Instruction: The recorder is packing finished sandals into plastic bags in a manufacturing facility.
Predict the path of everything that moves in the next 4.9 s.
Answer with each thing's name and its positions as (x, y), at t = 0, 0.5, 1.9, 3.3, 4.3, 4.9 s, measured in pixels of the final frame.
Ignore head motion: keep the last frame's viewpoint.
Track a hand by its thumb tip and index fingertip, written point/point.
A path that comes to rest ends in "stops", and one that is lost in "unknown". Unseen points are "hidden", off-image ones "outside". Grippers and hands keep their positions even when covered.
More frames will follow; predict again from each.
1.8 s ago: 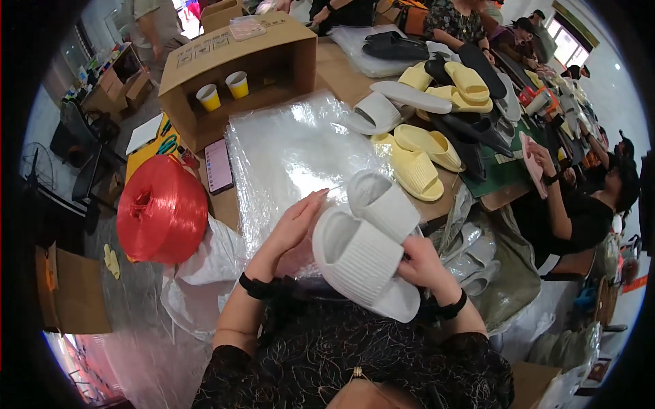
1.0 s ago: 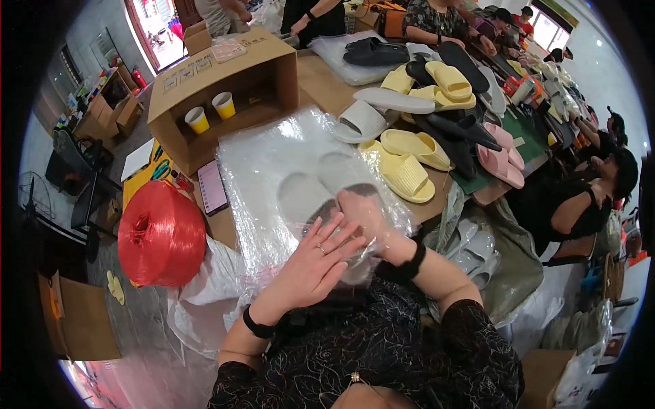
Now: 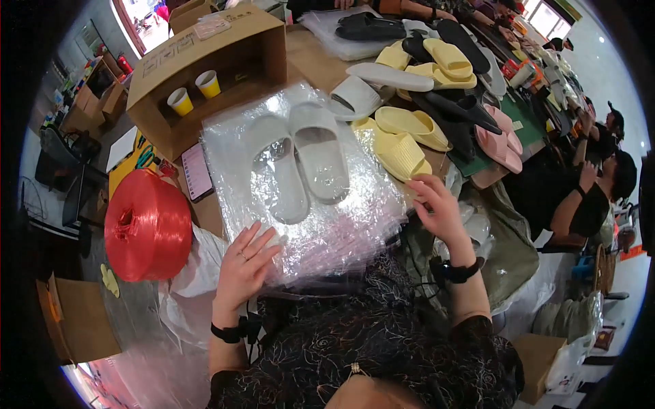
clear plastic bag: (302, 184) (301, 176) (301, 170) (298, 164) (298, 164) (293, 170)
left hand: (264, 261)/(278, 248) (251, 254)/(256, 248) (273, 244)/(273, 218) (298, 244)/(286, 212) (303, 247)/(289, 215) (307, 243)/(280, 201)
right hand: (416, 201)/(409, 190) (401, 199)/(395, 192) (349, 210)/(342, 196) (344, 215)/(359, 180) (346, 217)/(360, 182) (297, 167)/(316, 156)

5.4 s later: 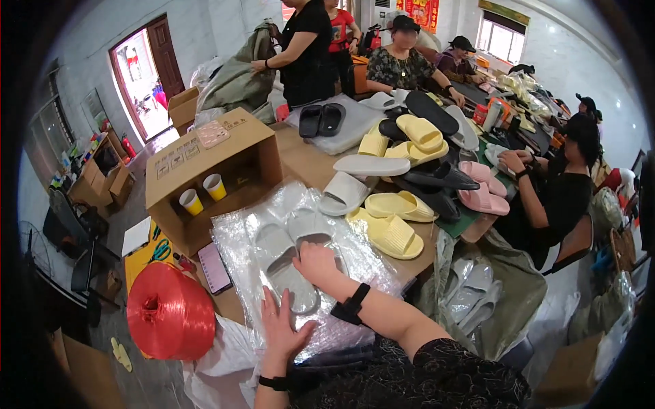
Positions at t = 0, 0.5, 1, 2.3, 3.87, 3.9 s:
pair of light gray sandals: (295, 256) (296, 259) (336, 234) hidden hidden hidden
pair of yellow sandals: (392, 222) (392, 222) (392, 222) (392, 222) (400, 204) (388, 210)
clear plastic bag: (297, 261) (298, 262) (335, 240) hidden hidden hidden
right hand: (294, 260)/(305, 253) (292, 260)/(302, 256) (348, 241)/(356, 242) (462, 266)/(468, 260) (422, 214)/(415, 204) (415, 215)/(406, 205)

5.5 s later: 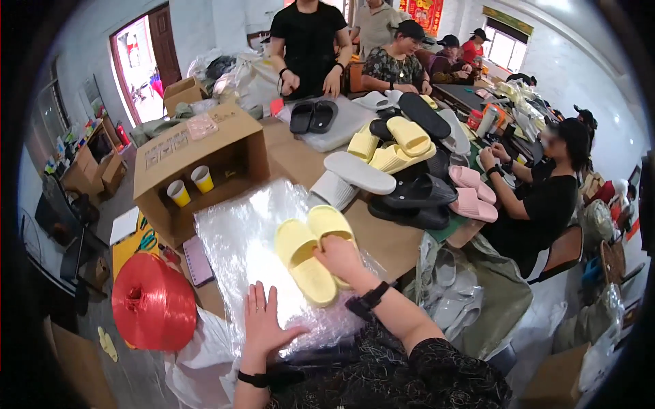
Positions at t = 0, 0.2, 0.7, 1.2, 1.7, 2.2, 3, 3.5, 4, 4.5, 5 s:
pair of yellow sandals: (316, 251) (363, 252) (390, 269) (395, 271) (341, 306) (340, 296) (278, 239) (280, 246) stops
left hand: (306, 329)/(269, 290) (309, 326)/(271, 284) (305, 329)/(273, 283) (312, 307)/(306, 283) (297, 287)/(300, 274) (309, 296)/(315, 275) (296, 317)/(301, 290) (269, 338)/(253, 307) (268, 344)/(267, 323) (250, 322)/(248, 314) (238, 294)/(244, 296)
right hand: (312, 250)/(322, 251) (366, 256)/(374, 256) (399, 277)/(402, 271) (401, 279)/(406, 270) (360, 311)/(358, 294) (340, 302)/(347, 296) (285, 264)/(288, 241) (389, 279)/(384, 269) (365, 289)/(357, 283) (364, 254)/(358, 255) (351, 246)/(351, 251)

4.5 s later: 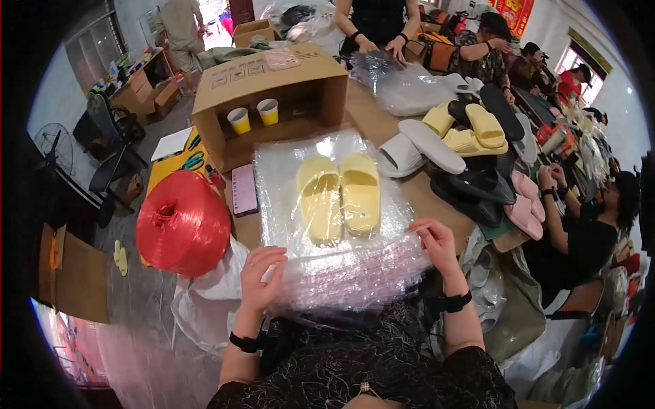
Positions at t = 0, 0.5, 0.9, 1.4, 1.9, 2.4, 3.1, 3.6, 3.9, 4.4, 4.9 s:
pair of yellow sandals: (339, 197) (339, 197) (339, 197) (339, 197) (339, 197) (339, 197) (331, 200) (334, 195) (331, 198) (344, 205) (518, 258)
clear plastic bag: (336, 204) (334, 204) (336, 205) (334, 202) (334, 202) (334, 202) (329, 204) (332, 200) (330, 201) (341, 209) (515, 261)
left hand: (284, 269)/(285, 259) (279, 237)/(284, 240) (288, 244)/(290, 228) (319, 254)/(320, 232) (320, 258)/(319, 234) (320, 253)/(321, 230) (315, 256)/(301, 226) (315, 252)/(296, 222) (312, 252)/(293, 223) (319, 264)/(294, 220) unknown
right hand: (418, 230)/(411, 229) (407, 218)/(405, 223) (398, 228)/(402, 231) (345, 247)/(346, 220) (348, 253)/(356, 222) (389, 233)/(406, 213) (320, 204)/(338, 201) (328, 194)/(337, 196) (324, 195)/(332, 197) (342, 203)/(347, 208) (514, 264)/(511, 268)

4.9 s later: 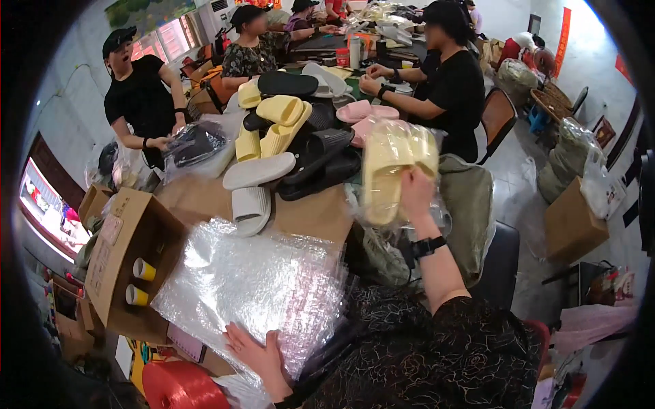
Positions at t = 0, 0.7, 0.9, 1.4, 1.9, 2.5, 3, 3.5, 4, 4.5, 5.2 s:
pair of yellow sandals: (399, 167) (412, 214) (413, 212) stops
pair of light gray sandals: (256, 189) (256, 189) (256, 189) (256, 189) (256, 189) (257, 193) (257, 178) (239, 292) (248, 290) (248, 294) (237, 291)
clear plastic bag: (399, 172) (414, 219) stops
right hand: (403, 173)/(405, 177) (407, 222)/(415, 213) (408, 220)/(414, 215) (402, 209)/(417, 209) (300, 215)/(296, 194) (255, 228)/(247, 205) (242, 205)/(247, 172) (241, 329)/(217, 294) (287, 243)/(298, 162) (264, 260)/(239, 225) (230, 244)/(202, 243)

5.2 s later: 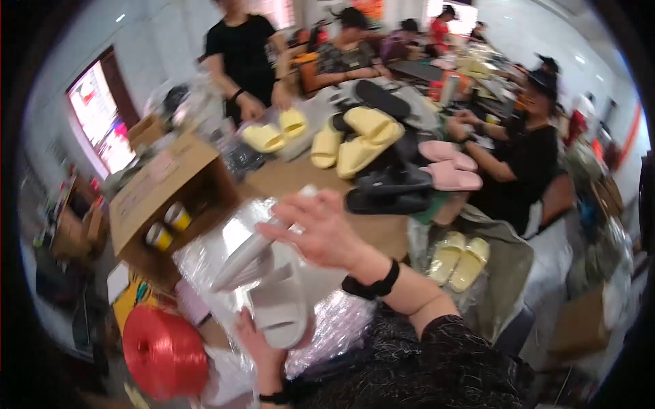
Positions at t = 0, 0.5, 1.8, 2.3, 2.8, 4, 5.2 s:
pair of light gray sandals: (268, 276) (272, 263) (275, 267) (275, 266) (289, 267) stops
right hand: (292, 235)/(265, 224) (295, 224)/(292, 213) (295, 287)/(298, 259) (269, 271)/(273, 258) (277, 266)/(293, 259) (285, 271)/(296, 264) (285, 269)/(296, 261)

